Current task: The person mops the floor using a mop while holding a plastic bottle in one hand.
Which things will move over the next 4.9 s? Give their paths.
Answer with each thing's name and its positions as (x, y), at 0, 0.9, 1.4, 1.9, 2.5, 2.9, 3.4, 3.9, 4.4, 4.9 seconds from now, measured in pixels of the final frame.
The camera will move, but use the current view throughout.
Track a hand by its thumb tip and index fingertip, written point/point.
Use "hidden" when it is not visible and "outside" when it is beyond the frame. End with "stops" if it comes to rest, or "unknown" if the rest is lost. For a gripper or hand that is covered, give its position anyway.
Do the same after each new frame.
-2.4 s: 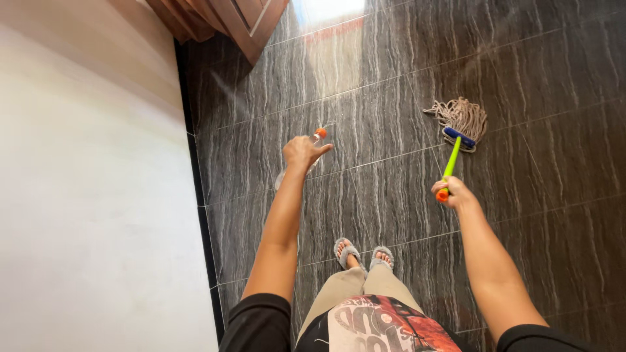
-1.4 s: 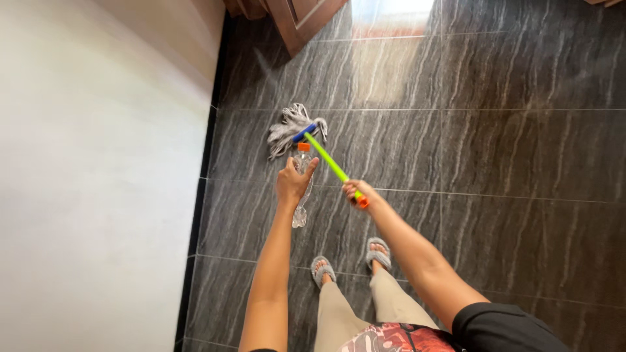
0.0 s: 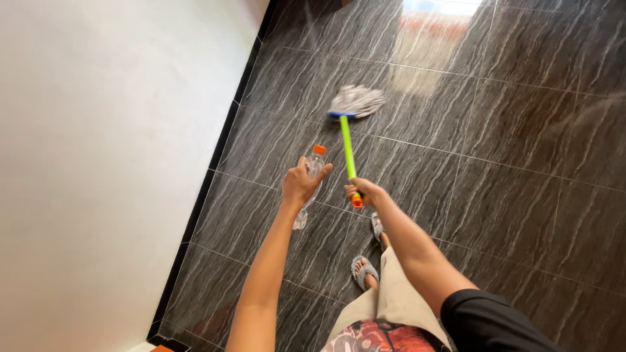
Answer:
string mop with green handle: (347, 140) (502, 194) (475, 195) (403, 164) (614, 176) (596, 164) (422, 93) (570, 115) outside (491, 162)
clear plastic bottle with orange cap: (309, 186) (414, 193) (413, 196) (396, 164) (483, 137) (473, 139) (411, 118) (474, 126) (474, 157) (487, 160)
left hand: (331, 168)/(308, 172) (445, 186)/(416, 177) (443, 186)/(413, 183) (423, 150)/(392, 148) (522, 129)/(483, 124) (510, 130)/(473, 127) (437, 101)/(406, 107) (508, 110)/(471, 112) (512, 143)/(469, 133) (524, 148)/(484, 146)
right hand: (344, 178)/(344, 184) (543, 235)/(531, 239) (441, 235)/(442, 246) (412, 175)/(413, 183) (585, 204)/(579, 204) (531, 179)/(536, 185) (430, 125)/(423, 132) (597, 148)/(592, 148) (609, 211)/(593, 206) (469, 191)/(468, 199)

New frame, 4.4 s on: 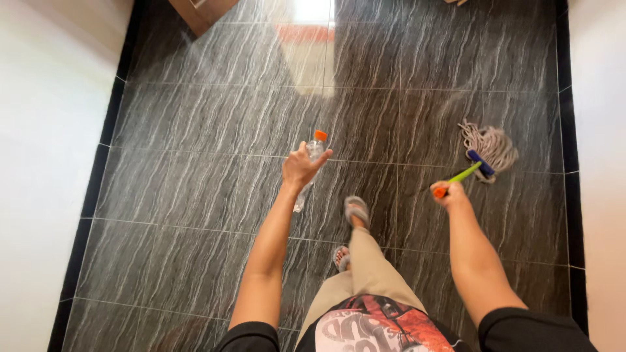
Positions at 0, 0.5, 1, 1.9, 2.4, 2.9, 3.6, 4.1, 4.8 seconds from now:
string mop with green handle: (468, 171) (338, 165) (430, 128) (536, 171) (450, 167) (399, 128) (555, 153) (553, 104) (423, 140)
clear plastic bottle with orange cap: (309, 169) (320, 170) (352, 164) (400, 132) (391, 143) (358, 157) (483, 139) (477, 152) (430, 140)
left hand: (331, 152)/(304, 147) (342, 154)/(317, 157) (376, 148)/(349, 147) (436, 135)/(409, 127) (420, 129)/(391, 128) (382, 140)/(354, 141) (518, 127)/(483, 123) (509, 142)/(477, 139) (460, 126)/(426, 126)
right hand: (442, 181)/(432, 179) (328, 195)/(326, 204) (448, 148)/(449, 148) (510, 192)/(515, 190) (399, 208)/(395, 211) (400, 158)/(396, 165) (519, 187)/(522, 191) (537, 155)/(528, 163) (424, 165)/(421, 171)

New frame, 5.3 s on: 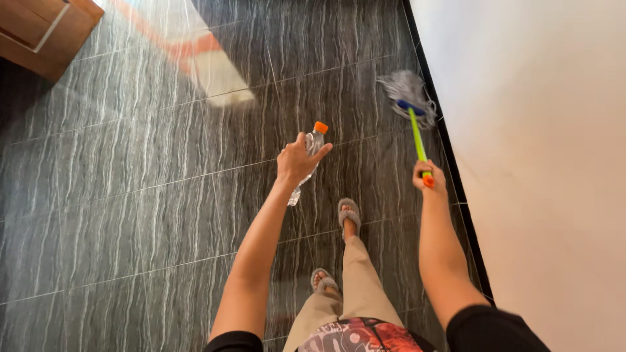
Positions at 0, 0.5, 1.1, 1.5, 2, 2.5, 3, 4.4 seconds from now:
string mop with green handle: (415, 128) (427, 163) (418, 121) (427, 109) (323, 177) (258, 213) (391, 173) (287, 218)
clear plastic bottle with orange cap: (308, 161) (340, 168) (374, 161) (348, 175) (283, 202) (233, 222) (286, 195) (264, 222)
left hand: (330, 148)/(306, 150) (365, 156)/(340, 155) (398, 148)/(373, 150) (369, 157)/(345, 162) (298, 177)/(279, 183) (244, 197)/(228, 205) (303, 174)/(283, 178) (277, 201)/(258, 208)
right hand: (428, 154)/(422, 157) (405, 185)/(407, 190) (396, 142)/(394, 148) (433, 163)/(428, 173) (327, 228)/(327, 244) (280, 234)/(282, 244) (409, 193)/(404, 197) (279, 267)/(279, 278)

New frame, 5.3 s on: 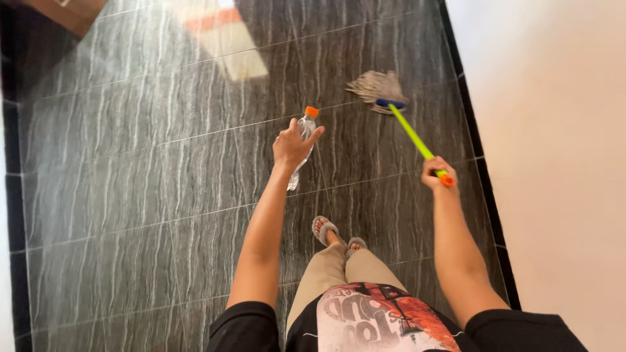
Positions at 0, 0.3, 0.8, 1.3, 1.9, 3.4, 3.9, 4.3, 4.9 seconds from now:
string mop with green handle: (406, 125) (463, 155) (352, 142) (230, 177) (348, 124) (182, 112) (304, 106) (279, 118) (72, 193)
clear plastic bottle with orange cap: (302, 148) (336, 151) (283, 169) (206, 220) (231, 195) (161, 155) (156, 150) (145, 187) (59, 209)
left hand: (323, 132)/(300, 134) (358, 132)/(335, 135) (299, 149)/(280, 156) (218, 198)/(200, 206) (244, 174)/(227, 180) (170, 131)/(156, 141) (169, 131)/(157, 136) (154, 167)/(145, 171) (67, 188)/(55, 186)
right hand: (436, 152)/(434, 153) (459, 188)/(452, 193) (332, 191)/(330, 201) (248, 200)/(254, 203) (356, 138)/(356, 145) (212, 118)/(217, 124) (308, 128)/(302, 132) (274, 149)/(274, 153) (113, 223)/(114, 228)

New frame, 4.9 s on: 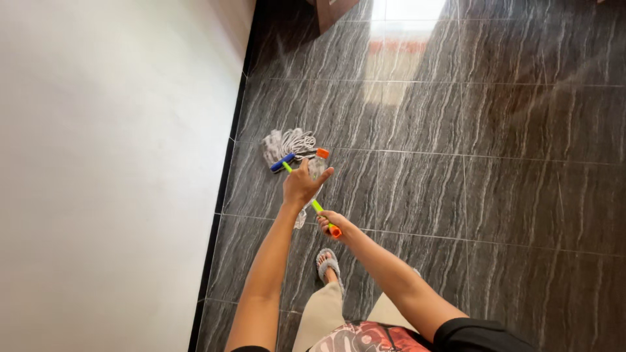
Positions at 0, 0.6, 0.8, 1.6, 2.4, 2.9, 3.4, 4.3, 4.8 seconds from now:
string mop with green handle: (292, 173) (452, 181) (516, 202) (513, 204) (269, 202) (355, 172) (423, 201) (252, 180) (380, 153)
clear plastic bottle with orange cap: (311, 187) (372, 191) (392, 191) (326, 186) (256, 199) (290, 195) (295, 220) (213, 211) (256, 179)
left hand: (332, 171)/(307, 166) (399, 181)/(369, 175) (417, 185)/(388, 178) (358, 184)/(331, 175) (275, 180)/(255, 189) (310, 177)/(289, 180) (317, 206)/(298, 207) (230, 198)/(215, 200) (273, 166)/(258, 167)
right hand: (315, 209)/(316, 215) (476, 209)/(475, 216) (521, 225)/(518, 231) (487, 221)/(492, 229) (286, 230)/(284, 237) (385, 199)/(379, 205) (402, 222)/(407, 228) (262, 207)/(256, 214) (360, 174)/(362, 177)

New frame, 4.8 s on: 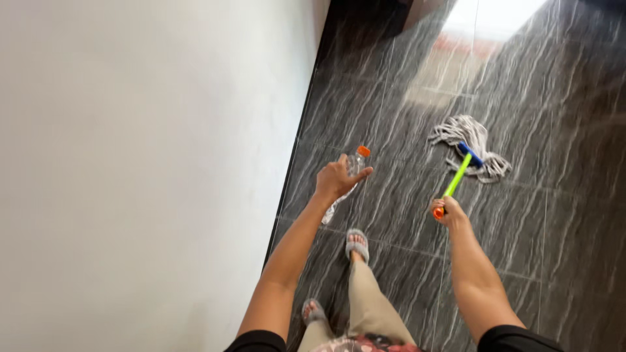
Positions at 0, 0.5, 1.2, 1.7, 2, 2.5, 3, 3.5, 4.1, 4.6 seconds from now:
string mop with green handle: (462, 169) (423, 128) (341, 165) (330, 222) (337, 220) (450, 234) (391, 239) (331, 194) (457, 179) (453, 162)
clear plastic bottle with orange cap: (345, 183) (360, 178) (323, 213) (314, 211) (324, 216) (338, 228) (336, 237) (305, 229) (361, 212) (389, 207)
left hand: (370, 173)/(345, 169) (386, 167)/(361, 165) (345, 199)/(323, 200) (336, 195)/(313, 193) (346, 201)/(319, 194) (363, 213)/(337, 212) (364, 226)/(338, 222) (330, 216)/(305, 214) (388, 201)/(361, 197) (421, 199)/(389, 194)
right hand: (434, 187)/(436, 192) (406, 166)/(409, 174) (357, 218)/(361, 231) (360, 276)/(364, 289) (369, 244)/(369, 251) (463, 263)/(463, 270) (362, 276)/(364, 282) (345, 231)/(341, 234) (460, 201)/(458, 206) (432, 191)/(432, 198)

